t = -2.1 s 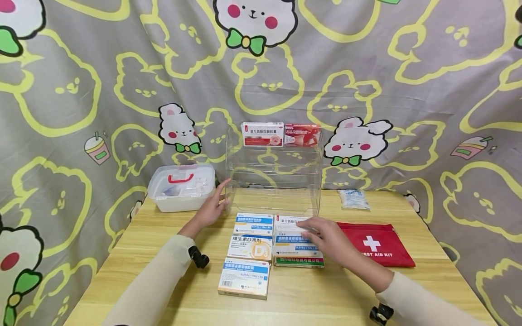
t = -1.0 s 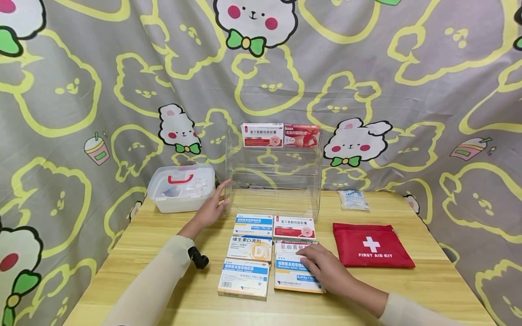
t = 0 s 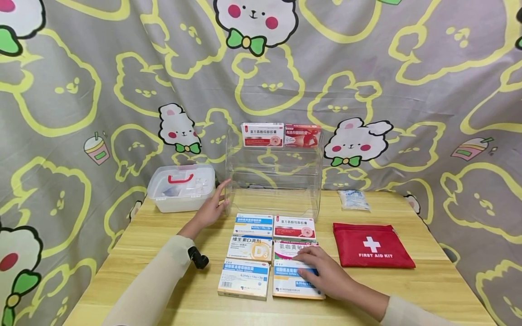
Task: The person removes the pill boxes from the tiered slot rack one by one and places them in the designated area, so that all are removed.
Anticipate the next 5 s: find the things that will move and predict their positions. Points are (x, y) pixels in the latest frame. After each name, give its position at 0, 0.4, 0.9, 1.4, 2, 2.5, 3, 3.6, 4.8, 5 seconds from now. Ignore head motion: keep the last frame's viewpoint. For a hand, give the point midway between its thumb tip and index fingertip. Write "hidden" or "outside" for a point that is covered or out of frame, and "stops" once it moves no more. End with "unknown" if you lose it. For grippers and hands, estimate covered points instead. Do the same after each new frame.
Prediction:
right hand: (294, 268) (293, 270) (292, 275) (292, 272) (294, 257) (292, 220) (286, 188) (281, 148) (280, 124) (279, 124)

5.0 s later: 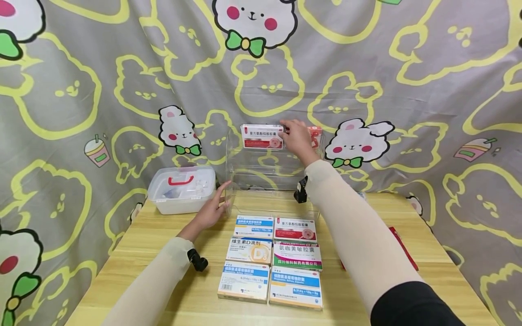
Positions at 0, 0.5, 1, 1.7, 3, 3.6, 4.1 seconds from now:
white pill box with red stripe: (263, 137) (263, 137) (264, 133) (265, 123) (267, 143) (271, 174) (271, 201)
right hand: (279, 125) (279, 128) (281, 127) (286, 120) (288, 139) (292, 170) (293, 198)

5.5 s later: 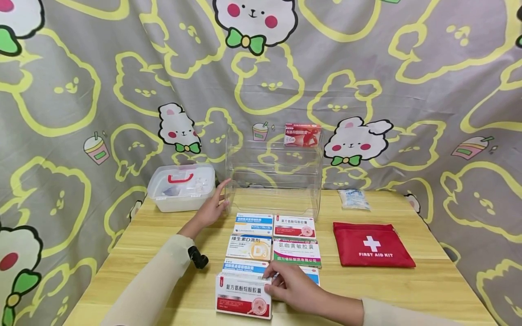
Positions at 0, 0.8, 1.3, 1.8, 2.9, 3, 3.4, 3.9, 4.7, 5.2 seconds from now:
white pill box with red stripe: (244, 296) (241, 301) (238, 307) (237, 314) stops
right hand: (262, 287) (257, 295) (256, 301) (254, 309) (248, 310) (248, 310) (249, 306) (260, 280) (284, 190) (304, 141)

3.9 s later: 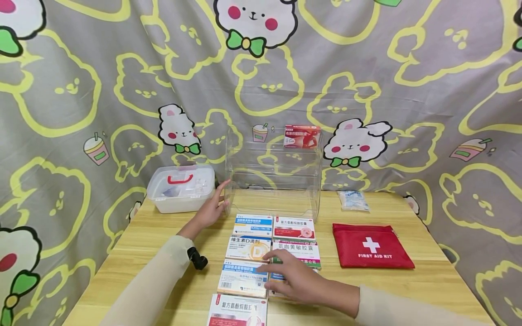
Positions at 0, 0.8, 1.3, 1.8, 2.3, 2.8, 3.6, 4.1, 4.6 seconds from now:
red pill box: (302, 137) (302, 137) (302, 137) (302, 137) (302, 137) (302, 138) (302, 128) (301, 122) (300, 136)
right hand: (260, 281) (283, 191) (304, 142) (317, 126) (319, 127) (319, 128) (320, 118) (321, 112) (321, 126)

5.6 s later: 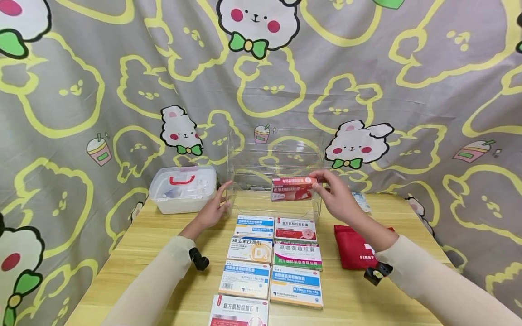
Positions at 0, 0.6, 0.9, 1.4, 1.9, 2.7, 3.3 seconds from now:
red pill box: (293, 188) (291, 224) (292, 244) (298, 279) (300, 306) (297, 314) (297, 322)
right hand: (312, 181) (307, 217) (307, 236) (315, 269) (314, 291) (306, 313) (303, 322)

